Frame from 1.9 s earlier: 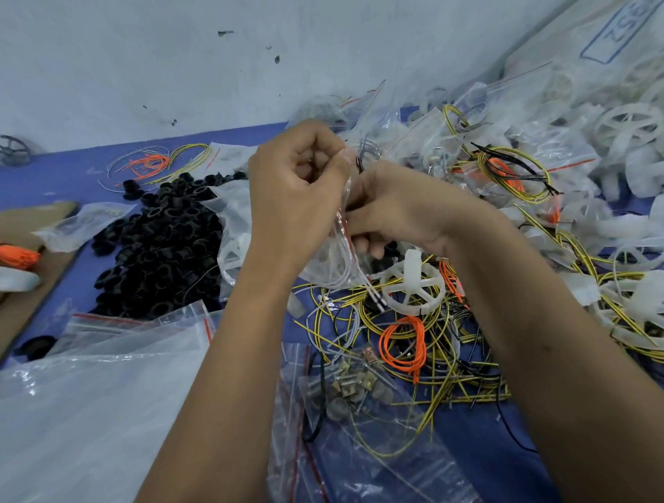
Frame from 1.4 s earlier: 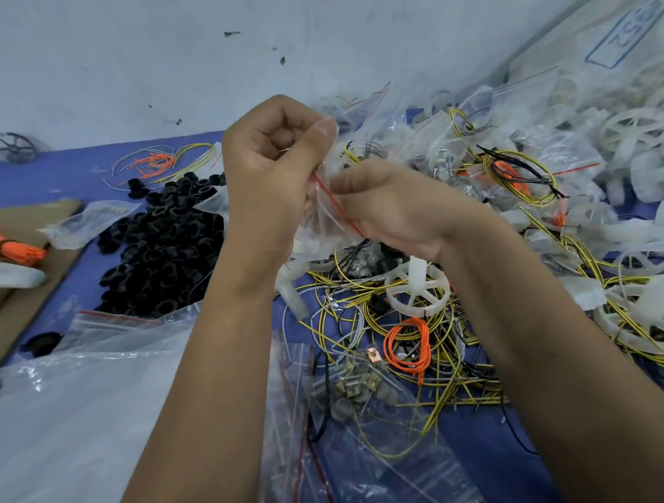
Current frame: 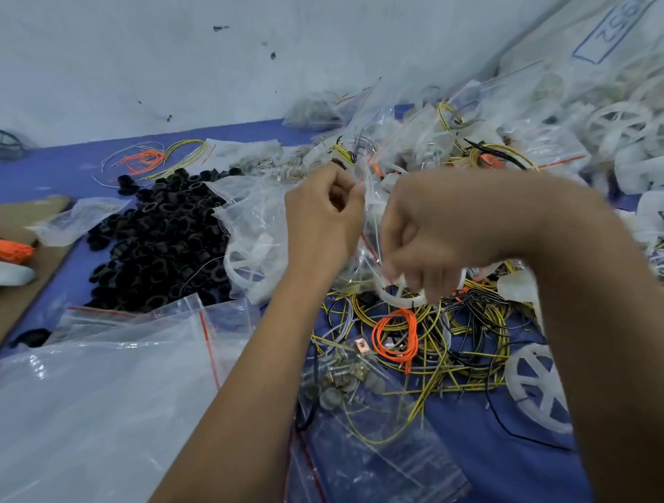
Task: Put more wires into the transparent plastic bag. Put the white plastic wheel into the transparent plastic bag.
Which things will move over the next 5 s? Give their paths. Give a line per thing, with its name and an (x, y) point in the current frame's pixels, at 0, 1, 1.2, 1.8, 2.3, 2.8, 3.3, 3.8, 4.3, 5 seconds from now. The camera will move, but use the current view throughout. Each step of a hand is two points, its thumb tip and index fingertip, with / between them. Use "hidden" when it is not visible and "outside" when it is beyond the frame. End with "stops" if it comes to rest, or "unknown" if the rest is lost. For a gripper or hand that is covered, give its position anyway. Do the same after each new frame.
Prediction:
clear zip bag with red seal: (363, 244) (340, 237) (345, 236) (354, 203) (346, 208) (347, 213) (344, 219) (337, 239) (359, 242) (387, 224)
orange wire coil: (395, 337) (414, 237) (418, 236) (431, 261) (432, 246) (437, 254) (446, 258) (429, 184) (388, 214) (417, 206)
yellow wire coil: hidden (402, 281) (402, 281) (409, 291) (412, 288) (409, 294) (391, 302) stops
white plastic spoked wheel: (405, 287) (407, 274) (408, 280) (411, 292) (405, 293) stops
left hand: (358, 186)/(355, 199) (327, 194)/(325, 195) (334, 195)/(331, 198) (394, 287)/(391, 275) (394, 244)/(388, 275) (369, 289)/(371, 289) (353, 283)/(352, 289) (360, 163)/(316, 192) (352, 188)/(361, 196) (388, 171)/(387, 189)
right hand: (390, 259)/(399, 277) (423, 220)/(397, 215) (426, 214)/(403, 212) (429, 233)/(421, 239) (430, 215)/(422, 222) (437, 226)/(433, 231) (446, 233)/(440, 236) (446, 164)/(439, 163) (401, 191)/(398, 188) (415, 186)/(411, 186)

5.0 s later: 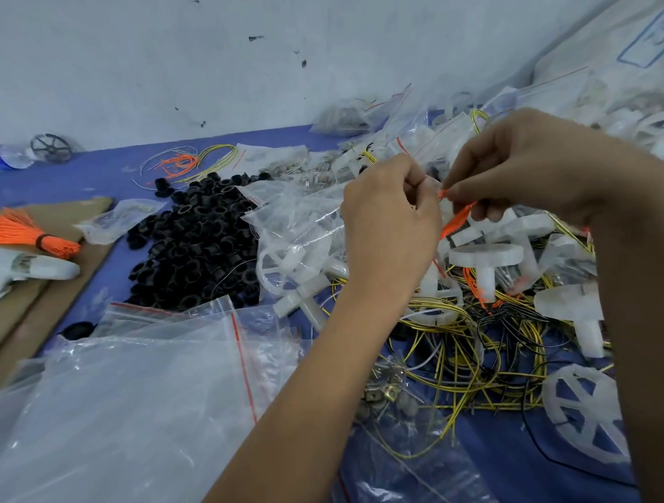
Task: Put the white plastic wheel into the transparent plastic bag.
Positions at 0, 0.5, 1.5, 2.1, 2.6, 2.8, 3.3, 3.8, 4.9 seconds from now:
clear zip bag with red seal: (420, 233) (365, 215) (332, 201) (338, 204) (392, 237) (389, 231) (382, 231) (389, 257) (426, 228)
orange wire coil: (452, 216) (368, 225) (342, 228) (344, 232) (376, 257) (365, 254) (337, 247) (381, 266) hidden
yellow wire coil: (420, 316) (420, 316) (405, 312) (453, 235) (484, 200) (489, 201) (465, 209) (483, 220) (454, 234)
white plastic spoked wheel: (431, 305) (431, 305) (431, 305) (442, 282) (423, 316) stops
left hand: (424, 179)/(422, 198) (361, 144)/(363, 152) (297, 130)/(297, 142) (301, 142)/(302, 151) (387, 184)/(377, 180) (441, 186)/(420, 233) (433, 200)/(433, 235) (445, 187)/(423, 218) (416, 150)/(412, 169)
right hand: (450, 195)/(446, 195) (391, 206)/(391, 205) (366, 312)/(383, 303) (426, 189)/(425, 200) (470, 147)/(469, 158) (478, 145)/(474, 155) (463, 159)/(446, 121) (460, 178)/(457, 187) (427, 187)/(419, 198)

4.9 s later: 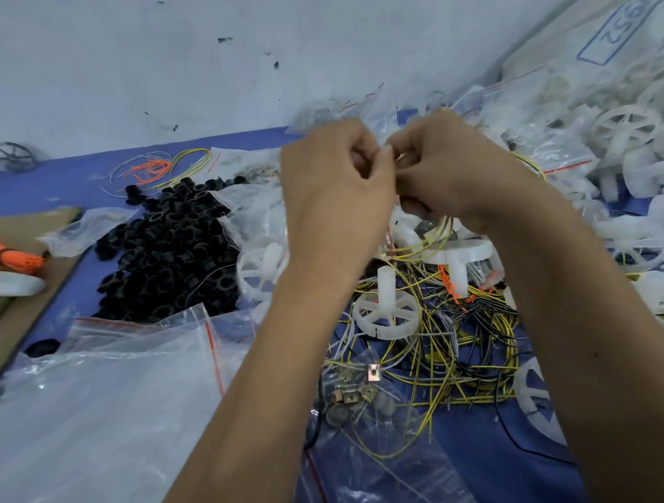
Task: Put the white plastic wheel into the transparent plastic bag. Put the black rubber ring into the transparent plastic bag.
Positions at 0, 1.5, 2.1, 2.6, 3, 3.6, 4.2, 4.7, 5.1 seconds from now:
clear zip bag with red seal: (394, 228) (342, 224) (368, 237) (347, 229) (352, 221) (352, 225) (335, 229) (325, 222) (352, 227)
orange wire coil: hidden (343, 232) hidden hidden hidden hidden hidden (331, 239) (340, 253)
yellow wire coil: (420, 233) (416, 245) (396, 259) (378, 271) (393, 277) (351, 220) (347, 226) (341, 191) (382, 211)
left hand: (380, 151)/(377, 169) (270, 174)/(274, 177) (372, 175)/(367, 188) (360, 161)/(355, 173) (332, 185)/(331, 197) (348, 156)/(337, 172) (321, 162)/(328, 176) (311, 141)/(306, 156) (353, 141)/(348, 168)
right hand: (394, 187)/(386, 198) (413, 212)/(410, 203) (374, 174)/(375, 175) (357, 211)/(351, 205) (389, 276)/(411, 279) (358, 168)/(363, 168) (374, 223)/(353, 210) (374, 174)/(376, 178) (410, 187)/(414, 191)

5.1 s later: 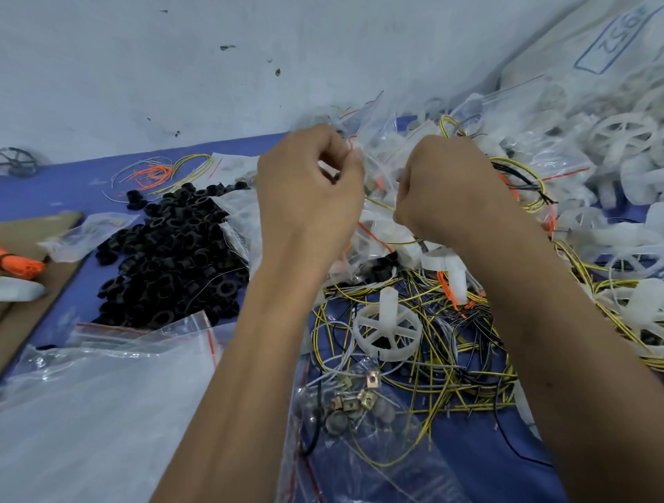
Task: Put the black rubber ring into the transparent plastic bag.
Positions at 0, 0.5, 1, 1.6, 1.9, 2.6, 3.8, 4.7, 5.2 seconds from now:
clear zip bag with red seal: (353, 233) (331, 240) (350, 233) (354, 231) (330, 235) (347, 255) (343, 263) (344, 253) (331, 255)
orange wire coil: (340, 259) (331, 240) (339, 246) (339, 252) (338, 276) (345, 284) (345, 277) (337, 271) (337, 270)
yellow wire coil: (382, 218) (337, 230) (340, 254) (342, 262) (343, 266) (347, 273) (336, 281) (331, 261) (323, 265)
left hand: (354, 149)/(348, 175) (330, 155)/(327, 175) (345, 163)/(344, 185) (355, 158)/(359, 179) (321, 144)/(323, 157) (324, 198)/(325, 212) (344, 173)/(339, 188) (264, 140)/(299, 167) (239, 179)/(268, 197)
right hand: (410, 194)/(414, 199) (343, 182)/(350, 214) (351, 205)/(362, 222) (346, 182)/(373, 210) (333, 250)/(360, 259) (393, 265)/(396, 268) (358, 234)/(358, 227) (385, 233)/(384, 256) (385, 234)/(364, 169)

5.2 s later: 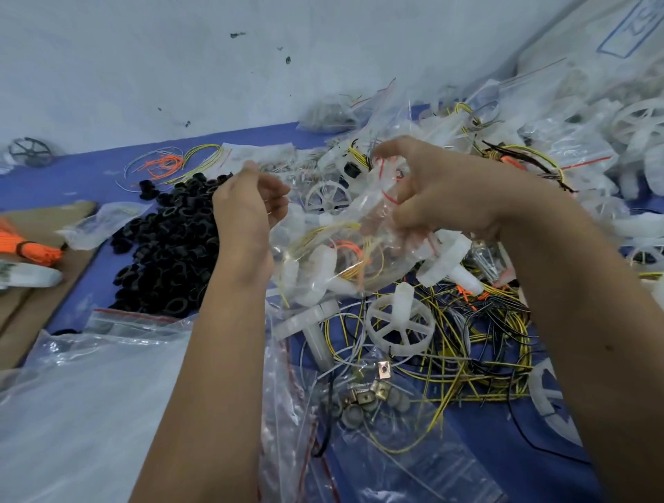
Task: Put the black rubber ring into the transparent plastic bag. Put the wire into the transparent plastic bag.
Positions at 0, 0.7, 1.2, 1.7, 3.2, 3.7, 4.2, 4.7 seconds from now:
clear zip bag with red seal: (342, 244) (344, 247) (357, 244) (370, 235) (357, 231) (374, 238) (395, 248) (373, 257)
orange wire coil: (349, 259) (351, 258) (358, 249) (356, 248) (348, 248) (350, 254) (352, 261) (355, 268)
yellow wire coil: (334, 254) (334, 255) (343, 247) (357, 238) (347, 236) (349, 247) (352, 261) (355, 275)
small bag of metal parts: (382, 420) (382, 420) (382, 420) (382, 420) hidden hidden (453, 130) (408, 161)
left hand: (251, 167)/(279, 186) (276, 203)/(281, 221) (271, 196)/(283, 211) (314, 150)/(313, 192) (332, 191)/(317, 228) unknown
right hand: (398, 223)/(377, 157) (403, 246)/(416, 236) (381, 224)/(398, 202) (409, 180)/(410, 149) unknown

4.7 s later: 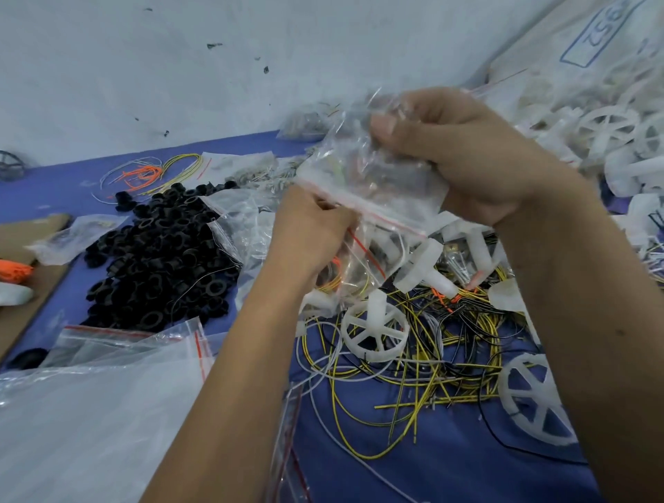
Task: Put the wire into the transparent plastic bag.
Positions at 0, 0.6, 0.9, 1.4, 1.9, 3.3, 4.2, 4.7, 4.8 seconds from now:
clear zip bag with red seal: (348, 264) (349, 265) (333, 256) (327, 236) (317, 239) (334, 279) stops
orange wire coil: (330, 276) (333, 286) (335, 277) (339, 262) (333, 268) (330, 311) (331, 299) stops
yellow wire coil: (330, 283) hidden hidden hidden hidden (309, 332) (320, 331) stops
small bag of metal parts: (373, 171) (390, 265) (349, 245) (334, 215) (325, 223) (317, 264) (333, 252) stops
left hand: (349, 218)/(355, 221) (370, 172)/(366, 191) (358, 150)/(351, 171) (321, 137)/(318, 161) (281, 147)/(303, 169) (270, 189)/(264, 191) (345, 176)/(353, 173) (346, 180)/(344, 182) (344, 184)/(347, 183)
right hand: (370, 139)/(379, 163) (364, 235)/(373, 249) (352, 243)/(324, 227) (347, 211)/(360, 225) (349, 205)/(347, 208) (384, 169)/(394, 187) (363, 175)/(363, 158) (358, 175)/(369, 155) (350, 180)/(357, 171)

